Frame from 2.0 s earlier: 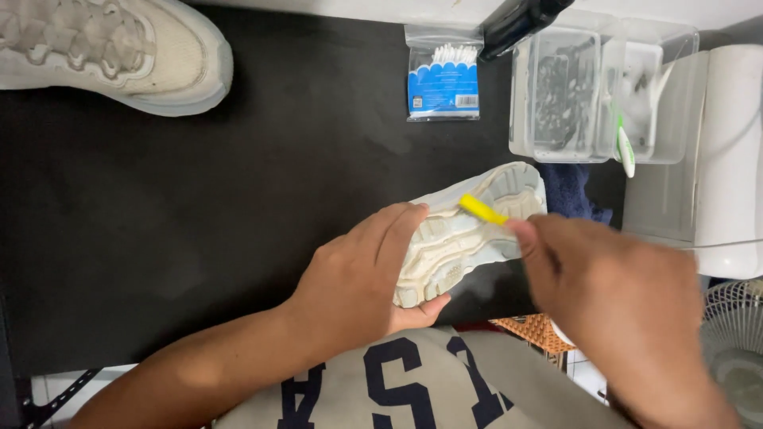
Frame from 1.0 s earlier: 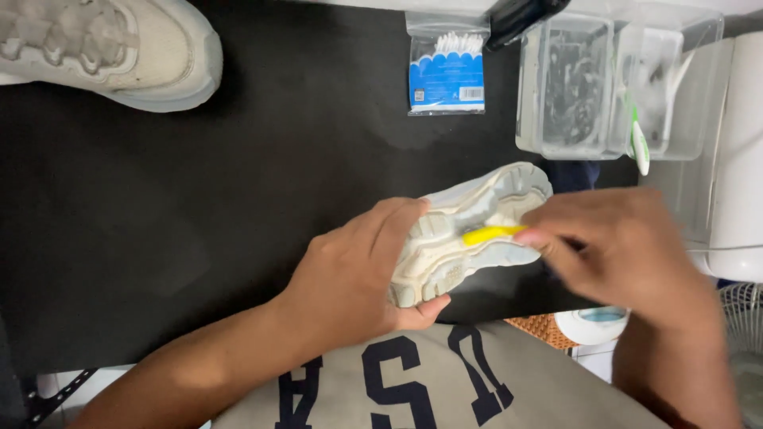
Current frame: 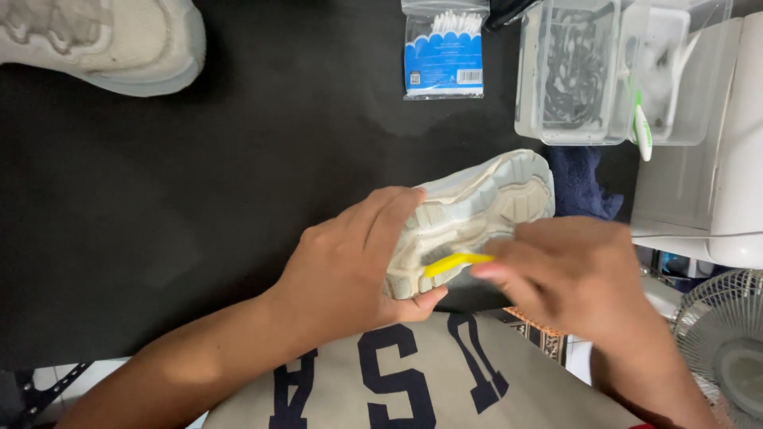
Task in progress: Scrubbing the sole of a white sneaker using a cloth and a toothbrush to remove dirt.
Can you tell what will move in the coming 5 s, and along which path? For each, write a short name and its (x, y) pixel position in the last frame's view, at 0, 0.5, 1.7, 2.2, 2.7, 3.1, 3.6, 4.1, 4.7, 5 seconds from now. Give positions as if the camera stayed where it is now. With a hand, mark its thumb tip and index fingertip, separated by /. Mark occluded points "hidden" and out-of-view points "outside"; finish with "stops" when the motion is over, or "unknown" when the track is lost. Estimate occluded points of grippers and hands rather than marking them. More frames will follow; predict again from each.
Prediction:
yellow toothbrush: (479, 259) (502, 246) (462, 249) (518, 217) (534, 220) (531, 221) (533, 238) (466, 250) (507, 247) (524, 234)
left hand: (443, 290)/(417, 196) (443, 295)/(420, 197) (449, 290)/(418, 198) (445, 292)/(417, 194) (446, 293)/(421, 197) (445, 291)/(420, 198) (445, 297)/(420, 199) (447, 296)/(420, 187) (447, 297)/(422, 179) (446, 297)/(420, 179)
right hand: (483, 272)/(493, 261) (506, 264)/(500, 259) (456, 263)/(492, 256) (510, 227)/(541, 239) (533, 228)/(548, 226) (528, 230)/(547, 231) (528, 247)/(540, 248) (472, 264)/(526, 290) (503, 255)/(536, 255) (517, 241)/(537, 238)

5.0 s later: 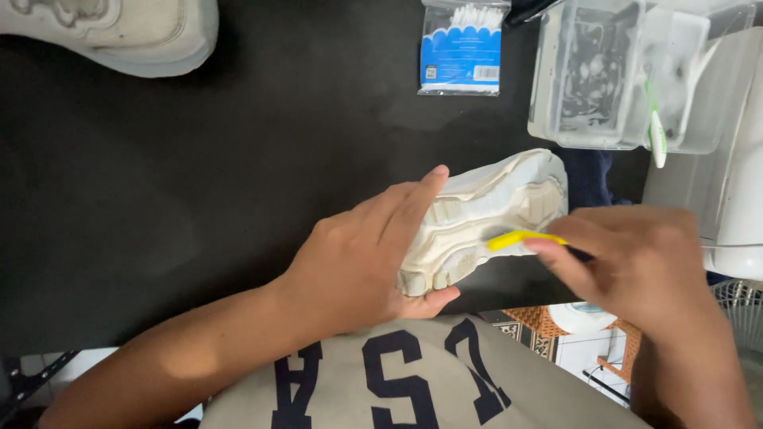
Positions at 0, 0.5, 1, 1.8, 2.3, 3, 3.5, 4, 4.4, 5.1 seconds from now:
yellow toothbrush: (536, 236) (536, 226) (553, 214) (512, 254) (545, 240) (557, 247) (566, 247) (608, 220) (697, 105) (712, 109)
navy blue cloth: (589, 179) (589, 179) (589, 179) (589, 179) (589, 179) (589, 179) (589, 179) (589, 179) (589, 179) (676, 205)
left hand: (456, 296)/(437, 175) (454, 293)/(442, 181) (453, 301)/(442, 183) (451, 295)/(435, 180) (453, 298)/(437, 184) (455, 294)/(441, 196) (458, 294)/(440, 194) (455, 289)/(440, 197) (451, 301)/(439, 199) (435, 294)/(428, 194)
right hand: (530, 243)/(550, 240) (539, 227)/(548, 240) (569, 218)/(563, 223) (520, 265)/(549, 267) (544, 251)/(559, 257) (545, 256)/(560, 257) (567, 252)/(564, 267) (609, 233)/(598, 239) (701, 122)/(708, 115) (609, 221)/(637, 185)

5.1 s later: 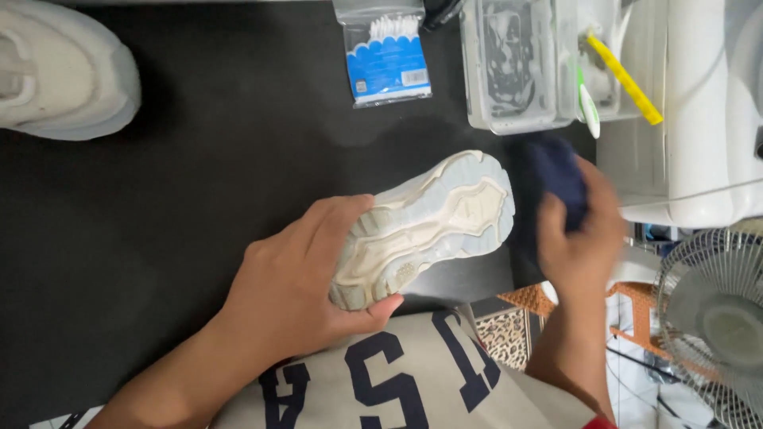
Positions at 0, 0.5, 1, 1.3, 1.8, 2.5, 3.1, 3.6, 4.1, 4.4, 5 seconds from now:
white sneaker: (417, 230) (420, 235) (417, 238) (419, 238) (419, 237) (421, 246) (427, 241) stops
navy blue cloth: (557, 185) (462, 234) (495, 232) (441, 247) (457, 227) (440, 238) (403, 266) (448, 252) (477, 238) (427, 280) (528, 244)
left hand: (395, 299)/(368, 206) (403, 299)/(374, 210) (402, 303)/(376, 216) (402, 297)/(375, 212) (403, 303)/(377, 216) (407, 307)/(387, 226) (411, 306)/(384, 216) stops
right hand: (557, 199)/(576, 161) (456, 254)/(461, 200) (503, 239)/(499, 210) (434, 261)/(440, 238) (466, 242)/(460, 222) (442, 271)/(423, 226) (414, 300)/(391, 271) (457, 288)/(445, 263) (491, 251)/(476, 224) (431, 316)/(411, 279) (540, 252)/(526, 218)

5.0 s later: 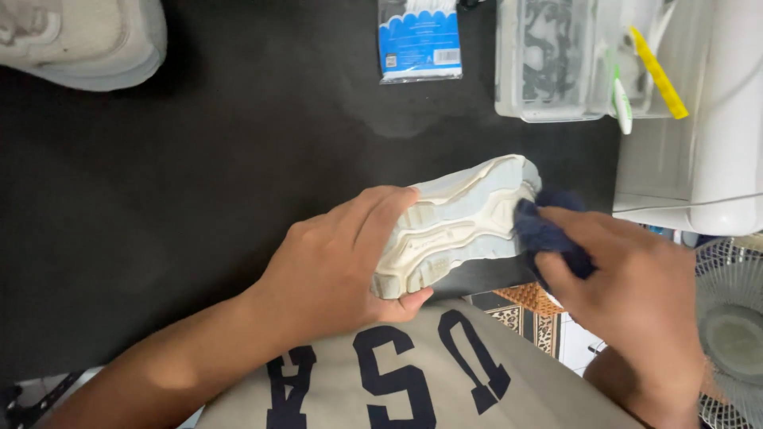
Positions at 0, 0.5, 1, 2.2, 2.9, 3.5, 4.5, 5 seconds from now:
white sneaker: (451, 226) (449, 227) (456, 226) (426, 204) (417, 200) (438, 205) (431, 204) (431, 203)
navy blue cloth: (548, 236) (496, 243) (449, 266) (564, 201) (599, 154) (579, 155) stops
white and green toothbrush: (619, 87) (619, 87) (619, 87) (619, 87) (619, 87) (633, 101) (581, 40) (588, 128)
left hand: (425, 290)/(410, 199) (426, 289)/(409, 197) (414, 303)/(413, 199) (395, 269)/(371, 170) (388, 267)/(360, 169) (408, 277)/(391, 162) (408, 274)/(385, 163) (413, 276)/(383, 168)
right hand: (558, 246)/(546, 211) (490, 268)/(487, 240) (433, 298)/(424, 282) (550, 225)/(574, 189) (550, 172)/(601, 178) (646, 124)/(654, 126) (609, 43)/(610, 64) (629, 161)/(616, 172)

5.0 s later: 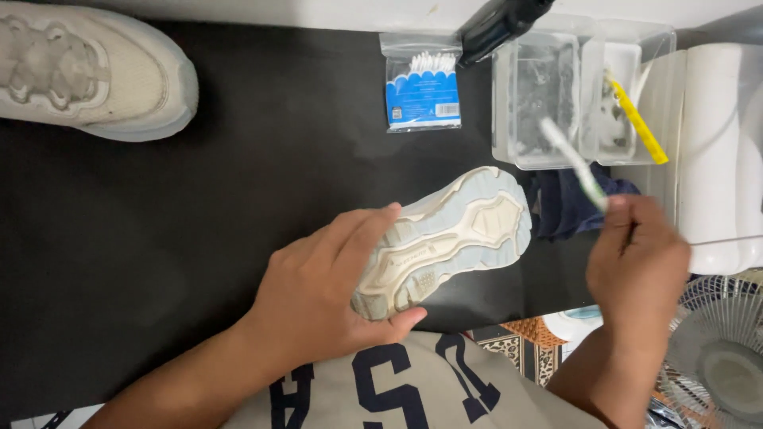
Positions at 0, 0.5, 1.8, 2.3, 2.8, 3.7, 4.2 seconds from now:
white and green toothbrush: (582, 170) (580, 179) (466, 255) (459, 244) (462, 261) (465, 277) (450, 255)
left hand: (420, 311)/(393, 210) (406, 335)/(409, 224) (399, 334)/(406, 220) (396, 334)/(401, 215) (398, 333)/(406, 219) (399, 332)/(406, 227) (403, 333)/(407, 226)
right hand: (621, 202)/(610, 211) (600, 207)/(586, 206) (482, 261)/(490, 272) (477, 253)/(482, 257) (480, 268)/(521, 290) (473, 288)/(539, 334) (461, 265)/(519, 312)

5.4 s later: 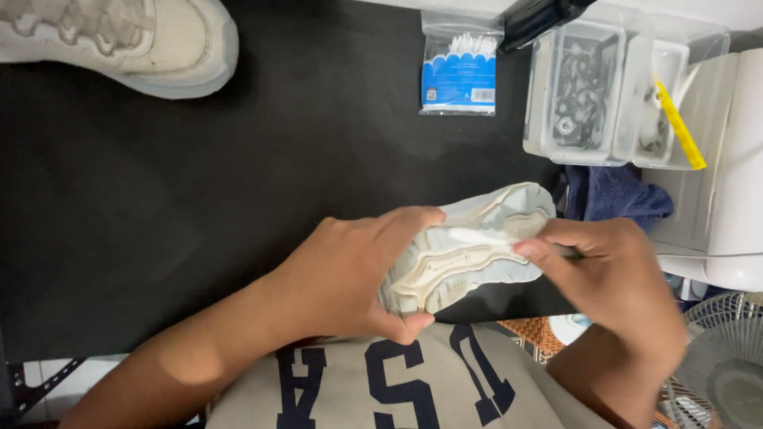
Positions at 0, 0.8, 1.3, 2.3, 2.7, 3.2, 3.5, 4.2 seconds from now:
white and green toothbrush: (507, 241) (507, 252) (466, 285) (508, 258) (489, 267) (694, 177) (670, 166) (678, 133)
right hand: (521, 245)/(538, 274) (523, 261)/(587, 282) (483, 292)/(520, 318) (520, 259)/(590, 277) (502, 281)/(516, 291) (704, 197)/(704, 198) (666, 167)/(683, 170) (681, 146)/(687, 146)

